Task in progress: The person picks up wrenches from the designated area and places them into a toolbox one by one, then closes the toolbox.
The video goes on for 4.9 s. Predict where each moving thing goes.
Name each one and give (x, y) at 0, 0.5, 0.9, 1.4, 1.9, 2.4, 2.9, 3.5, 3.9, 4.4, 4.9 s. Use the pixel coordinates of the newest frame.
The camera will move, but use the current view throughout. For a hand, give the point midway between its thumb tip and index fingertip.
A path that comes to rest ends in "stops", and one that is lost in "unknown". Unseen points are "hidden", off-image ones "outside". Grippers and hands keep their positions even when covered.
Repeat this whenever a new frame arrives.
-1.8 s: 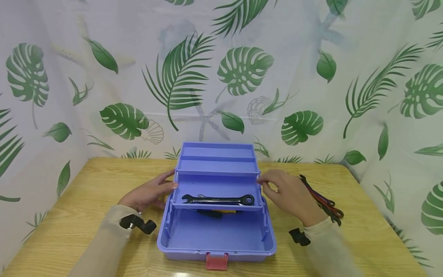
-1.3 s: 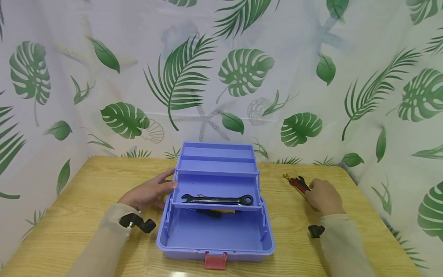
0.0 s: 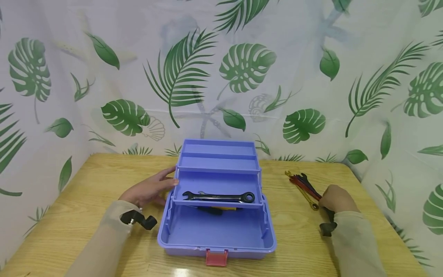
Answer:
purple wrench: hidden hidden (307, 184) (288, 183) (287, 188) (285, 187) (287, 176) (272, 153) (263, 160) (253, 168) (241, 176)

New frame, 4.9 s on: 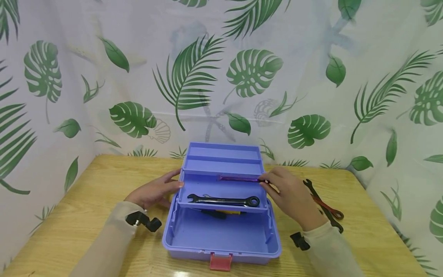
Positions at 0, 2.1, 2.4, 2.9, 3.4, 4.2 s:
purple wrench: (246, 179) (224, 194) stops
red wrench: (323, 205) (313, 198) (313, 198) (312, 198) (312, 198) (307, 193)
right hand: (263, 180) (326, 201) (324, 198) (324, 197) (323, 203) (312, 196)

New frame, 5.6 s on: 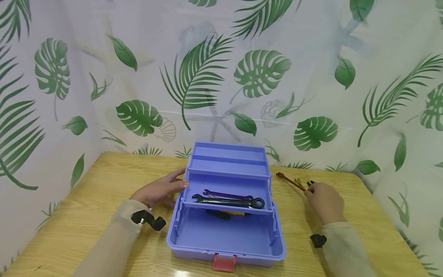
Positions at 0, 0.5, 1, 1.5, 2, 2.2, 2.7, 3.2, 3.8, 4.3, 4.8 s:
red wrench: (300, 187) (301, 174) (287, 157) (270, 167) (256, 180) (252, 183) (235, 190) (231, 192) (235, 189) stops
gold wrench: (298, 182) (298, 182) (298, 182) (298, 182) (298, 182) (298, 182) (298, 182) (298, 182) (307, 191) (311, 195) (312, 194)
right hand: (306, 191) (306, 178) (300, 165) (283, 171) (273, 178) (270, 180) (254, 187) (248, 189) (286, 174) (322, 203) unknown

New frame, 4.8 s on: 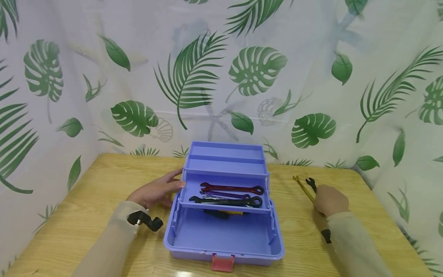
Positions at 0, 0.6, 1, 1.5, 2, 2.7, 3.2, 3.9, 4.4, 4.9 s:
gold wrench: (308, 194) (308, 193) (308, 194) (309, 194) (304, 190) (297, 189) (293, 164) (274, 161) (254, 177) (240, 186)

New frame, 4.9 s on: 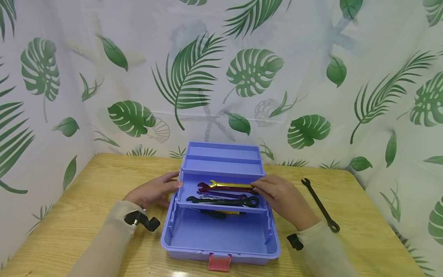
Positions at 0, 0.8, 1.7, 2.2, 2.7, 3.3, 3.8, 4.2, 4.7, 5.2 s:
gold wrench: (237, 185) (226, 190) (228, 193) stops
black wrench: (320, 205) (320, 205) (320, 205) (319, 202) (319, 202) (318, 200) (319, 202) (316, 199) (312, 196) hidden
right hand: (258, 185) (246, 187) (270, 173) (319, 204) (324, 203) stops

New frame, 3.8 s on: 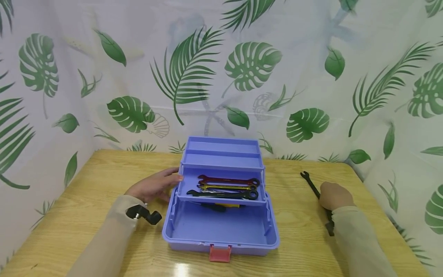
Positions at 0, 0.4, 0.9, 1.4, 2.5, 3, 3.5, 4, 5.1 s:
black wrench: (318, 195) (314, 192) (311, 189) hidden (299, 175) (293, 157) (278, 149) (261, 156) (242, 172)

